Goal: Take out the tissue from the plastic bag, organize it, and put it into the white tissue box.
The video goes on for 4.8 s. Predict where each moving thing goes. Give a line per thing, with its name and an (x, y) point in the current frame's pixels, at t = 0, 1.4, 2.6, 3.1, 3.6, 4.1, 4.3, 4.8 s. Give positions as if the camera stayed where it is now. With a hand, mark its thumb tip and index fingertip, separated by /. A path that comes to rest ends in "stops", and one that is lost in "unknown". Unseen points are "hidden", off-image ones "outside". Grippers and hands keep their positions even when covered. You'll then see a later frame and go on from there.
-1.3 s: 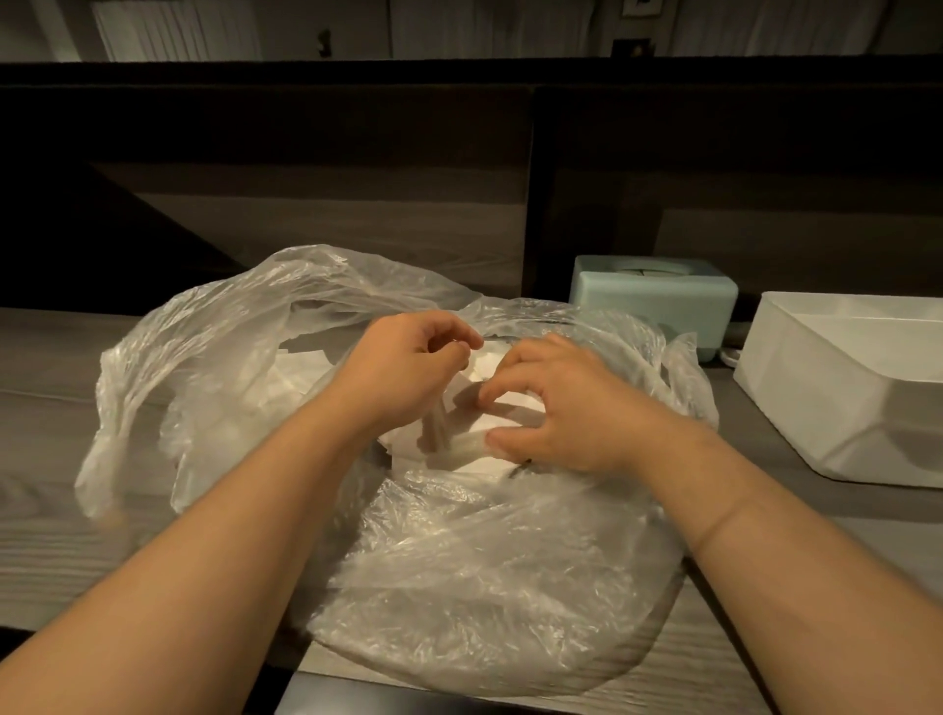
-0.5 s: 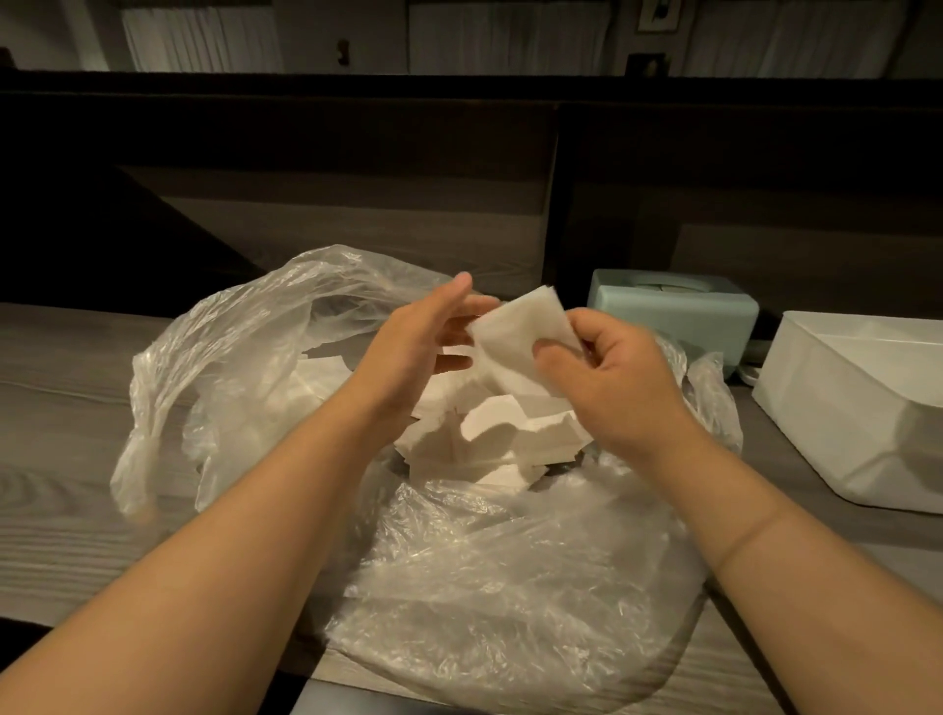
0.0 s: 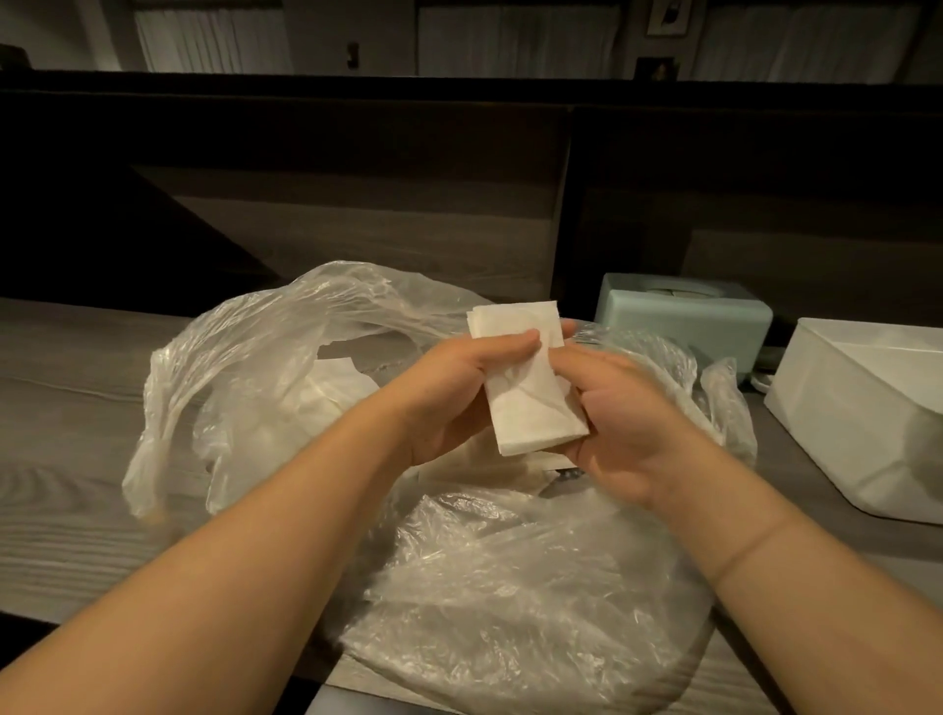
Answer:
stack of folded white tissues: (526, 377) (461, 358) (458, 357) (451, 349) (478, 371) (502, 376) (497, 379) (492, 391)
folded white tissue: hidden (543, 419) (532, 421) (524, 407) (506, 373) hidden hidden hidden
left hand: (539, 341)/(565, 335) (454, 281)/(512, 323) (455, 280)/(505, 319) (446, 275)/(495, 309) (486, 289)/(542, 336) (498, 272)/(568, 355) (515, 289)/(552, 353) (531, 322)/(557, 352)
right hand: (529, 350)/(505, 343) (499, 457)/(502, 419) (504, 430)/(501, 431) (537, 395)/(537, 401) (537, 351)/(521, 343) (533, 354)/(532, 350) (536, 356)/(532, 343) (466, 466)/(497, 295)

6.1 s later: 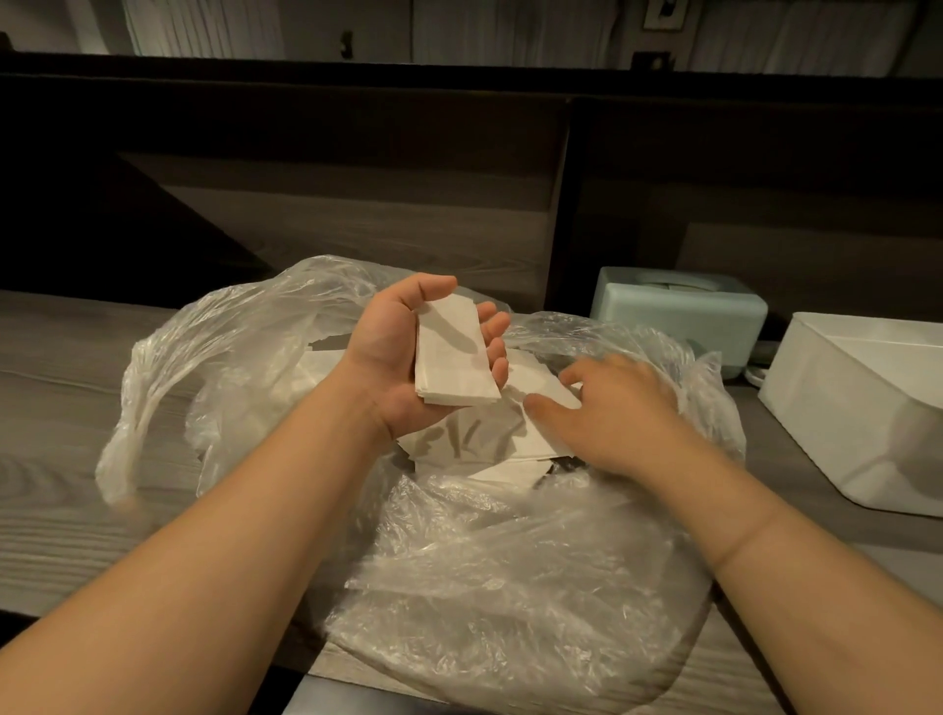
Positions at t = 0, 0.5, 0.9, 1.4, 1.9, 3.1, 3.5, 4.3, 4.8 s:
stack of folded white tissues: (452, 351) (453, 354) (453, 354) (455, 359) (453, 358) (486, 396) (478, 377) (470, 367) (503, 407)
folded white tissue: (539, 405) (539, 405) (539, 405) (531, 425) (533, 385) (514, 380) (495, 360) hidden hidden
folded white tissue: hidden hidden hidden hidden hidden hidden (585, 415) (558, 433) (525, 396)
left hand: (466, 292)/(508, 311) (466, 293)/(504, 313) (466, 292)/(504, 314) (472, 297)/(507, 318) (470, 299)/(504, 321) (506, 277)/(574, 374) (511, 315)/(541, 354) (506, 316)/(524, 339) (513, 287)/(576, 370)
right hand: (522, 392)/(556, 381) (512, 406)/(536, 384) (528, 449)/(512, 397) (550, 433)/(512, 397) (538, 371)/(533, 384) (533, 347)/(527, 339) (612, 259)/(560, 341) (554, 410)/(551, 384) (529, 345)/(525, 324)

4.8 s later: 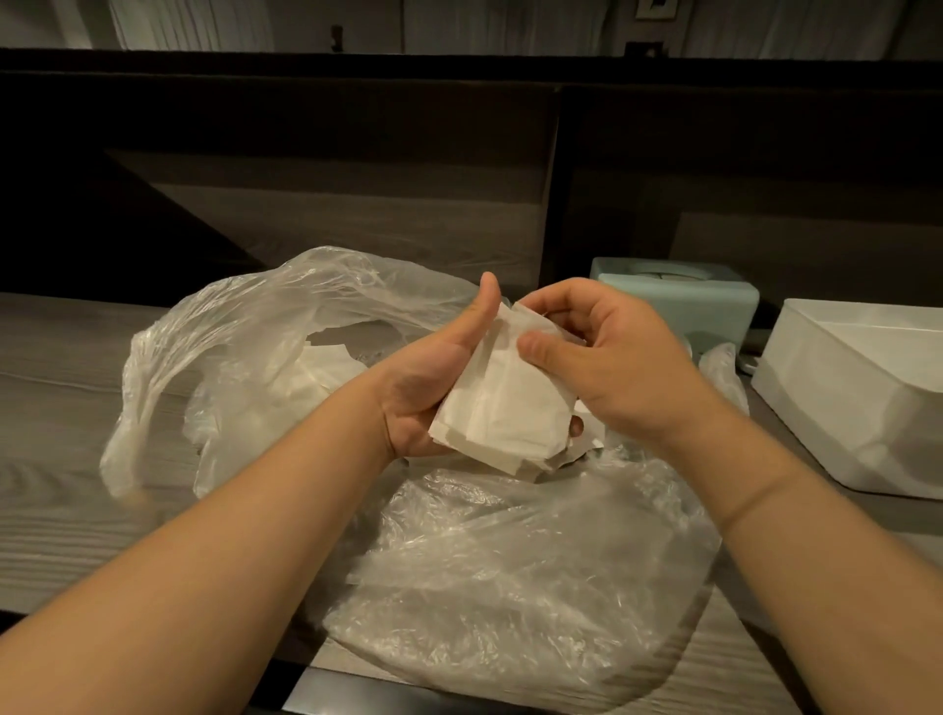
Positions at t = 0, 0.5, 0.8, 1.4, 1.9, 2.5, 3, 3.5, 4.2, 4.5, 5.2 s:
stack of folded white tissues: (495, 398) (493, 394) (491, 395) (454, 355) stops
folded white tissue: hidden hidden hidden (543, 419) (544, 402) (546, 413) (536, 420) (537, 416) (542, 404) (541, 394) (558, 382)
left hand: (502, 278)/(568, 360) (549, 348)/(577, 364) (546, 352)/(575, 370) (472, 290)/(505, 314) (472, 297)/(501, 320) stops
right hand: (519, 335)/(515, 315) (522, 321)/(494, 306) (529, 322)/(500, 300) (515, 386)/(554, 411) (513, 388)/(532, 373) (526, 395)/(533, 373) (536, 362)/(549, 340) (513, 405)/(528, 376) (518, 375)/(523, 351) (537, 361)/(537, 350) (563, 328)/(556, 321)

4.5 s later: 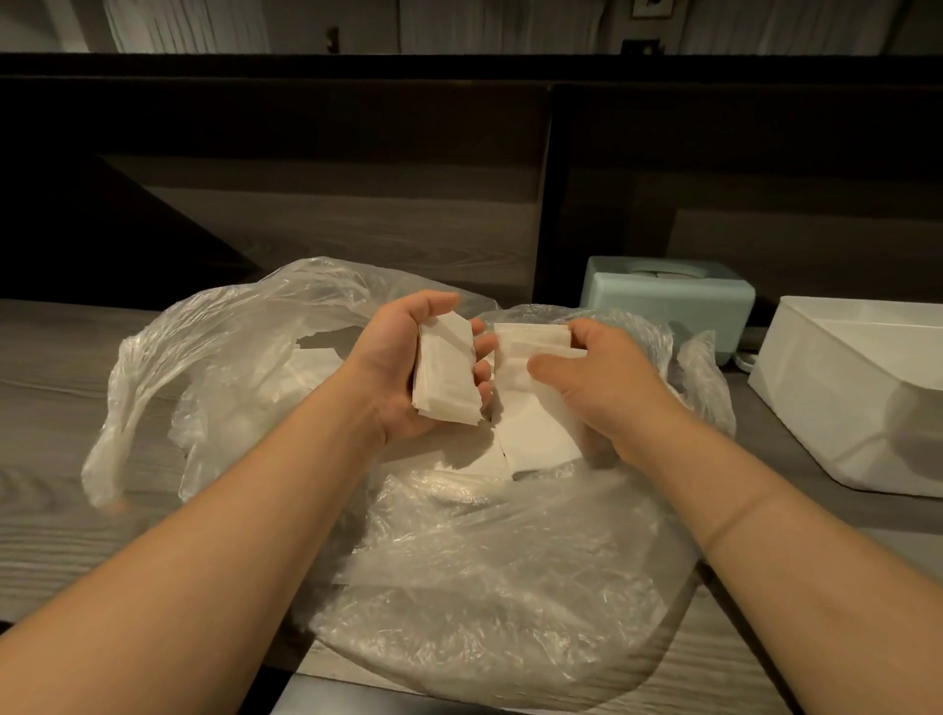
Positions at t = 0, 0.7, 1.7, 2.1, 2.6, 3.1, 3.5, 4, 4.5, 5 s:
stack of folded white tissues: (446, 369) (447, 363) (472, 377) (485, 388) (476, 384) (477, 393) (483, 378) (469, 354) (473, 373) (468, 365)
folded white tissue: (536, 395) (553, 382) (489, 384) hidden hidden hidden hidden hidden hidden hidden
left hand: (469, 309)/(498, 330) (470, 302)/(496, 327) (471, 270)/(533, 328) (470, 260)/(551, 346) (470, 264)/(539, 335) (482, 277)/(539, 353) (479, 267)/(556, 343) (497, 291)/(532, 322) (518, 327)/(545, 327) (496, 311)/(534, 329)
right hand: (532, 362)/(532, 350) (557, 328)/(551, 321) (495, 337)/(487, 333) (496, 337)/(496, 334) (483, 354)/(493, 315) (490, 352)/(495, 342) (512, 325)/(511, 320) (485, 332)/(502, 285) (447, 464)/(480, 254) (484, 333)/(511, 259)

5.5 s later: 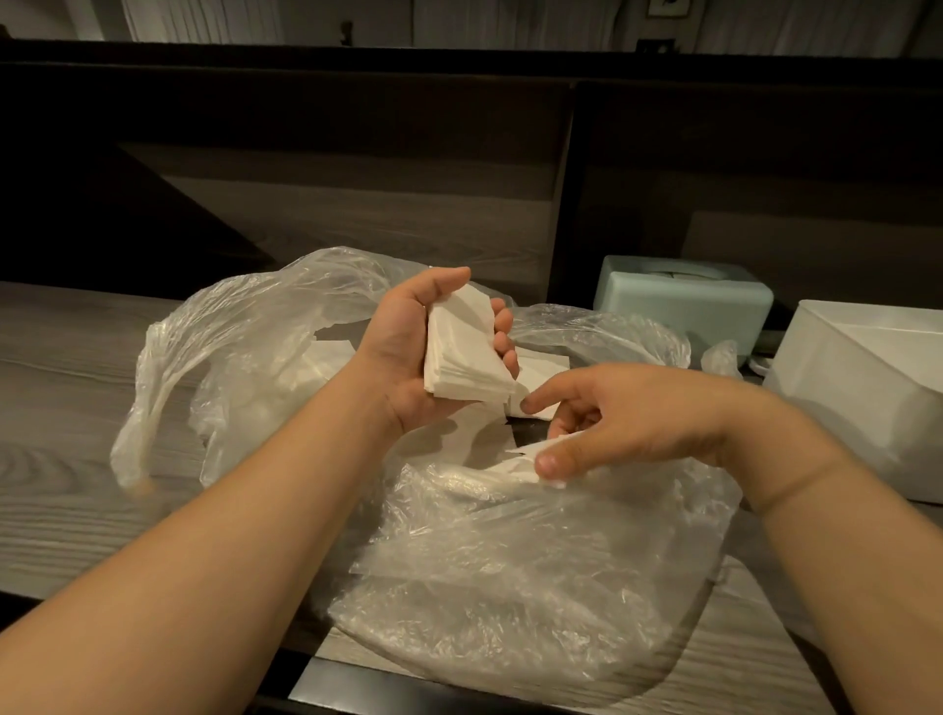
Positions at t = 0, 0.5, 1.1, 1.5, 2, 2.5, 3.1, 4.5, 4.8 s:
stack of folded white tissues: (466, 346) (468, 353) (460, 343) (461, 344) (477, 353) (493, 369) (454, 329) stops
folded white tissue: (542, 454) (570, 439) (539, 400) (531, 369) (551, 396) (505, 372) hidden hidden hidden
folded white tissue: hidden hidden hidden hidden hidden hidden (474, 452) (515, 400) (525, 391)
left hand: (481, 280)/(513, 306) (488, 286)/(518, 315) (472, 276)/(509, 303) (474, 277)/(508, 305) (511, 294)/(547, 319) (536, 292)/(564, 344) (458, 262)/(493, 294) (448, 260)/(487, 292) (448, 262)/(488, 292)
right hand: (525, 464)/(513, 411) (577, 478)/(544, 441) (535, 353)/(558, 350) (502, 421)/(520, 407) (544, 344)/(539, 353) (556, 308)/(545, 302) (457, 497)/(443, 419) (506, 392)/(515, 362) (525, 355)/(522, 355)

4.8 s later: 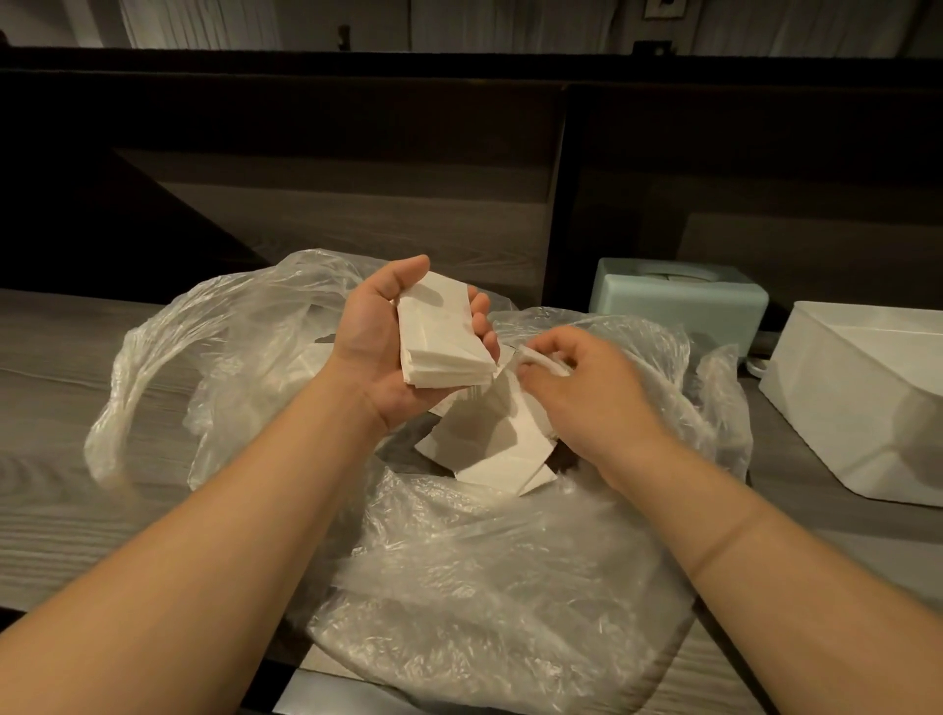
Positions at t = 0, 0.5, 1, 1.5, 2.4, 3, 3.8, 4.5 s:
stack of folded white tissues: (441, 332) (451, 339) (452, 341) (464, 358) (492, 382) (480, 360) (457, 340) (454, 343)
folded white tissue: (519, 395) (535, 386) (553, 364) (612, 330) (507, 369) hidden hidden hidden
folded white tissue: hidden hidden hidden (500, 455) (500, 455) (500, 455) (508, 423) (544, 326)
left hand: (439, 266)/(480, 296) (459, 268)/(499, 305) (469, 285)/(501, 311) (494, 309)/(522, 327) (505, 275)/(568, 347) (506, 276)/(547, 332) (460, 272)/(507, 311) (464, 267)/(498, 307)
right hand: (518, 359)/(515, 359) (549, 337)/(545, 334) (575, 329)/(566, 329) (580, 291)/(561, 290) (540, 310)/(529, 295) (565, 306)/(551, 303) (517, 431)/(527, 418) (555, 306)/(544, 304)

